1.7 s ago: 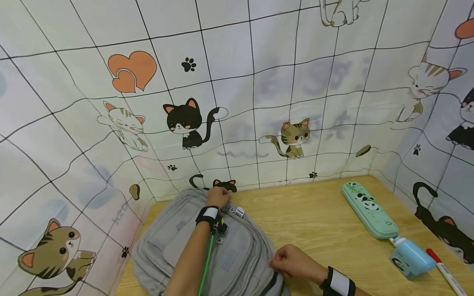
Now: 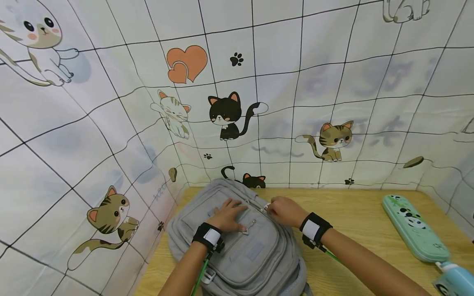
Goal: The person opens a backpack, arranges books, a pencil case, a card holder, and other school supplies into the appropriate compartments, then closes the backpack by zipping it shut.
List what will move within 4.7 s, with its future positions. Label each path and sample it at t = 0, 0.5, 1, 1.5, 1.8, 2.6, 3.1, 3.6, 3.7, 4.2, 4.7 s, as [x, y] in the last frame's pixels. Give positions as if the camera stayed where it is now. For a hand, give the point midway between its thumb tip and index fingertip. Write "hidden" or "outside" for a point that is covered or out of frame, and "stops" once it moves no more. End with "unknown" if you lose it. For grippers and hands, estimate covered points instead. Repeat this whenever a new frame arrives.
left hand: [249, 218] [249, 218] [249, 218] [249, 218] [249, 218] [287, 258] [288, 261] [285, 262] [283, 261] [277, 264] [264, 275]
right hand: [272, 213] [281, 224] [287, 233] [292, 244] [292, 253] [289, 254] [285, 236] [284, 240] [284, 237] [287, 232] [287, 231]

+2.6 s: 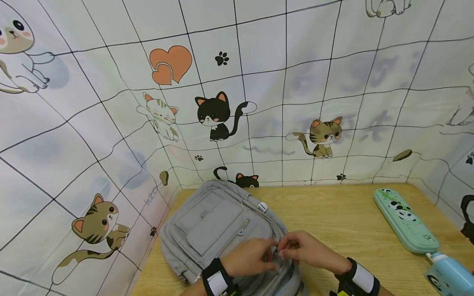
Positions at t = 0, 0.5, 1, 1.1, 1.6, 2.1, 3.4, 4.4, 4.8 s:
left hand: [281, 257] [282, 260] [279, 261] [277, 261] [271, 264] [258, 276] [227, 283] [202, 272] [193, 264]
right hand: [282, 253] [279, 235] [277, 239] [278, 236] [281, 231] [281, 230] [255, 269] stops

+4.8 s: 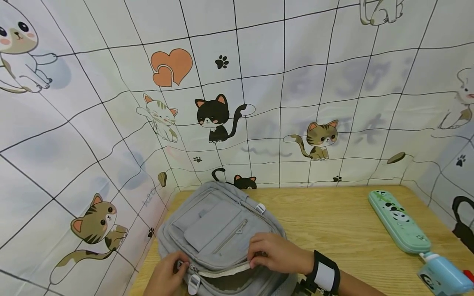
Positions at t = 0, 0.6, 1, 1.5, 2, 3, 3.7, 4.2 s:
mint green panda pencil case: [398, 220] [398, 220] [398, 220] [393, 217] [370, 214] [219, 246] stops
left hand: [191, 265] [238, 253] [231, 241] [213, 223] [212, 222] [212, 225] [215, 226] [217, 227]
right hand: [253, 266] [245, 251] [286, 214] [374, 210] [354, 201] [220, 253] [244, 244] [234, 244]

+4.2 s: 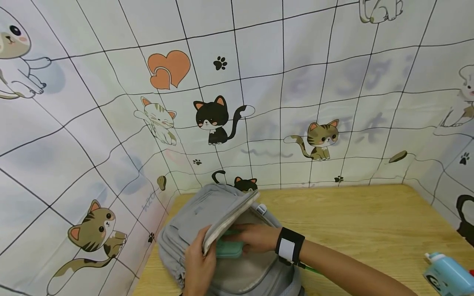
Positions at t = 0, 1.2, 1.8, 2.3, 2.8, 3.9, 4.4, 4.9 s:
light blue bottle with white cap: [449, 275] [449, 275] [437, 278] [375, 247] [259, 223] [240, 226] hidden hidden
right hand: [236, 248] [386, 223] [423, 271] [373, 247] [262, 221] [243, 221] [236, 222] [239, 220]

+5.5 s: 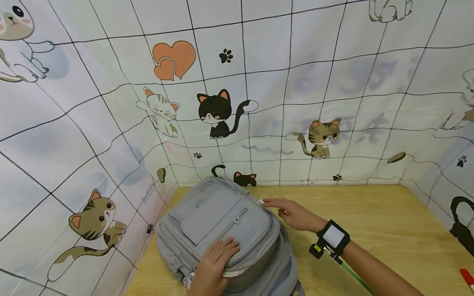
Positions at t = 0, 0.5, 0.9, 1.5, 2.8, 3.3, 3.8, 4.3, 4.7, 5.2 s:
left hand: [230, 257] [242, 269] [197, 261] [201, 270] [234, 288] unknown
right hand: [274, 208] [265, 216] [210, 236] [201, 257] [202, 256] [202, 257] outside outside outside [264, 281]

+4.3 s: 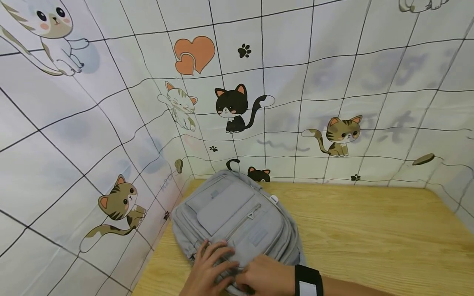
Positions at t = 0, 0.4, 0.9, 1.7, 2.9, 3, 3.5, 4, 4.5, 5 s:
left hand: [240, 273] [240, 266] [248, 268] [260, 273] [283, 232] [289, 217] [290, 214] [285, 204] [266, 188] [255, 182]
right hand: outside [256, 289] [272, 273] [297, 240] [295, 209] [295, 208] [295, 216] [290, 222] stops

